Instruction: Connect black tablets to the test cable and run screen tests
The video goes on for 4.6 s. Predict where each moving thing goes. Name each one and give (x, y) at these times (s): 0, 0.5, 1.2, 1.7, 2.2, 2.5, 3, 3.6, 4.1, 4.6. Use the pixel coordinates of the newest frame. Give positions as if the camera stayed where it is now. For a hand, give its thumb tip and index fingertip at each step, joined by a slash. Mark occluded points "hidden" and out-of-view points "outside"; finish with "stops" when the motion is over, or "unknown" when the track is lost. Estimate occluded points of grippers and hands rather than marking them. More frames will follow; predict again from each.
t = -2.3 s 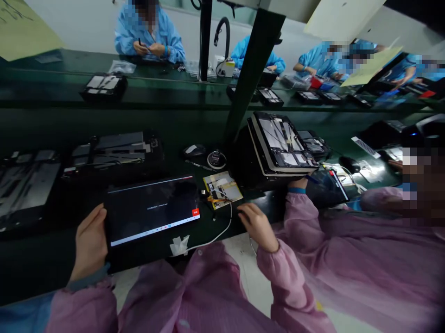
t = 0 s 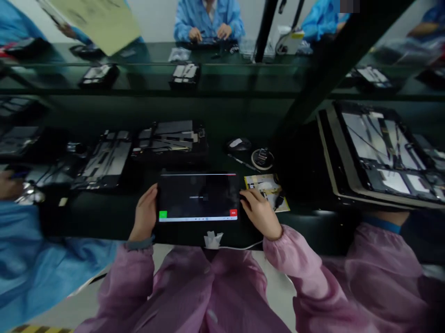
orange flex test cable: hidden hidden hidden (247, 188) (251, 200) stops
clear protective film: hidden hidden hidden hidden hidden hidden hidden (177, 201) (200, 256) (181, 321)
left hand: (158, 193)/(158, 186) (159, 216)/(160, 175) (149, 188)/(159, 180) (154, 189)/(160, 182) (152, 187)/(159, 182) (150, 187)/(160, 182) (150, 186)/(160, 182) (142, 186)/(161, 180) (158, 191)/(160, 183) (156, 189)/(158, 182)
right hand: (243, 199)/(237, 193) (241, 196)/(239, 191) (239, 196)/(236, 192) (245, 194)/(243, 193) (252, 230)/(249, 215) (180, 235)/(174, 221) (169, 195)/(161, 182) (160, 196)/(165, 199) (241, 287)/(235, 291) outside

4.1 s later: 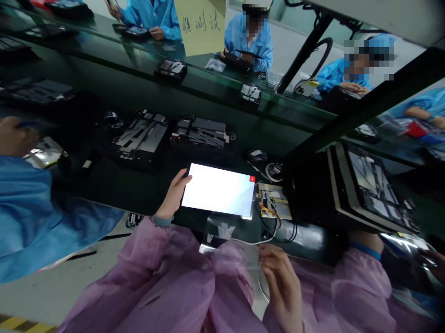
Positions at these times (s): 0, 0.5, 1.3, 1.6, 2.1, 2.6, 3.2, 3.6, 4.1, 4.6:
black tablet screen assembly: (218, 191) (218, 191) (218, 191) (217, 191) (213, 193) (209, 195) (215, 193) stops
orange flex test cable: (265, 203) (265, 203) (265, 203) (265, 203) (265, 203) (265, 203) (270, 212) (272, 213) (273, 213) (263, 196)
white test cable: (270, 239) (270, 239) (270, 239) (270, 239) (270, 239) (270, 239) (298, 251) (291, 251) (284, 251) (260, 247)
clear protective film: (228, 239) (236, 276) hidden hidden hidden hidden hidden hidden hidden hidden
left hand: (192, 176)/(190, 170) (188, 175)/(186, 170) (181, 168)/(193, 169) (185, 171)/(192, 170) unknown
right hand: (266, 267)/(261, 269) (253, 307)/(244, 304) (203, 205)/(198, 191) (210, 202)/(206, 192) (282, 201)/(278, 195) (275, 196)/(272, 191) (287, 231)/(281, 229) (281, 231)/(277, 230) (293, 226)/(286, 225) (263, 202)/(264, 199)

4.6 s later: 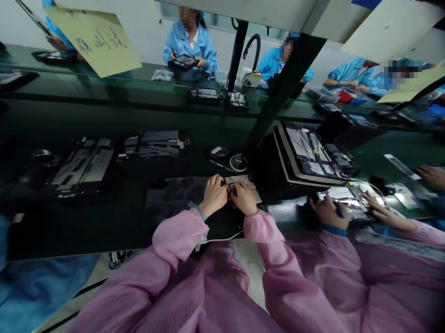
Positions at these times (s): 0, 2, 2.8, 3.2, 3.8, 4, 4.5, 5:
black tablet screen assembly: (178, 196) (183, 201) (190, 103) (186, 124) (171, 124) stops
black tablet screen assembly: (153, 144) (153, 144) (153, 144) (153, 144) (153, 144) (153, 144) (157, 143) (175, 193)
orange flex test cable: (229, 188) (237, 200) stops
left hand: (225, 193)/(225, 192) (143, 207)/(143, 197) (172, 182)/(185, 183) (185, 188)/(191, 192) (175, 187)/(181, 188) (149, 172)/(155, 170) (127, 157)/(125, 152) (132, 211)/(135, 206)
right hand: (231, 193)/(232, 191) (223, 198)/(219, 189) (217, 112)/(214, 114) (216, 123)/(220, 122) (233, 165)/(238, 150) (234, 165)/(237, 151) (188, 150)/(192, 145) (212, 199)/(216, 192)

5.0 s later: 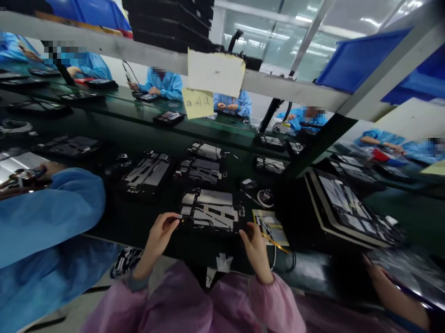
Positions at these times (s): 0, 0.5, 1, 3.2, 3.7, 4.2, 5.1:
black tablet screen assembly: (210, 212) (202, 214) (204, 215) (208, 216) (209, 224) (206, 218) (206, 218)
orange flex test cable: (273, 241) (273, 241) (273, 241) (273, 241) (272, 237) (263, 232) (262, 230)
left hand: (177, 218)/(177, 214) (215, 234)/(216, 218) (199, 224)/(198, 207) (183, 204)/(181, 202) (191, 241)/(190, 216) (248, 229)/(252, 225) (250, 230)/(252, 230)
right hand: (242, 227)/(245, 221) (215, 223)/(213, 217) (222, 222)/(219, 219) (243, 200)/(240, 203) (247, 219)/(243, 222) (268, 228)/(265, 226) (267, 230)/(263, 227)

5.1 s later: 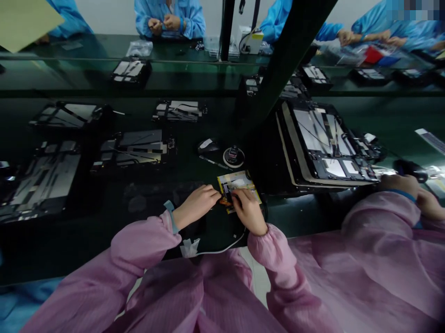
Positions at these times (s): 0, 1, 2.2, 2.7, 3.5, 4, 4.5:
orange flex test cable: (226, 201) (224, 196) (227, 214) (222, 216) (231, 207) (229, 209) (221, 211)
white test cable: (235, 243) (235, 243) (234, 255) (228, 252) (237, 240) (236, 238) (226, 252)
left hand: (216, 201)/(219, 200) (219, 201)/(223, 199) (233, 228)/(237, 229) (217, 213)/(220, 215) (217, 218)/(216, 221) (218, 222)/(217, 224) (216, 222)/(222, 222)
right hand: (234, 197)/(229, 194) (228, 203)/(223, 196) (245, 219)/(245, 221) (222, 207)/(217, 209) (257, 216)/(249, 206) (248, 215)/(245, 215) (233, 225)/(225, 231)

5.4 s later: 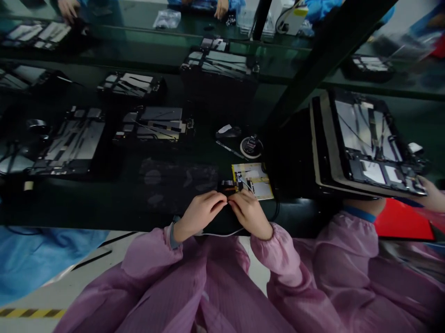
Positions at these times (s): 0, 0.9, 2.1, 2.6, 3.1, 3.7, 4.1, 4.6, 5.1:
black tablet screen assembly: (177, 186) (177, 186) (177, 186) (188, 186) (181, 184) (179, 185) (174, 184) (170, 183) (169, 183)
orange flex test cable: (231, 190) (232, 193) (237, 199) (238, 193) stops
left hand: (225, 202)/(227, 203) (226, 201)/(225, 203) (229, 207)/(231, 203) (158, 192)/(156, 183) (143, 190)/(143, 180) (129, 169)/(146, 171) (123, 171)/(142, 172) (114, 172)/(137, 172) (116, 172)/(137, 176)
right hand: (230, 200)/(225, 203) (232, 202)/(227, 202) (260, 188)/(250, 182) (253, 176)/(251, 169) (200, 211)/(193, 195) (185, 221)/(180, 201) (180, 196)/(182, 175) (189, 216)/(185, 205) (206, 216)/(203, 205)

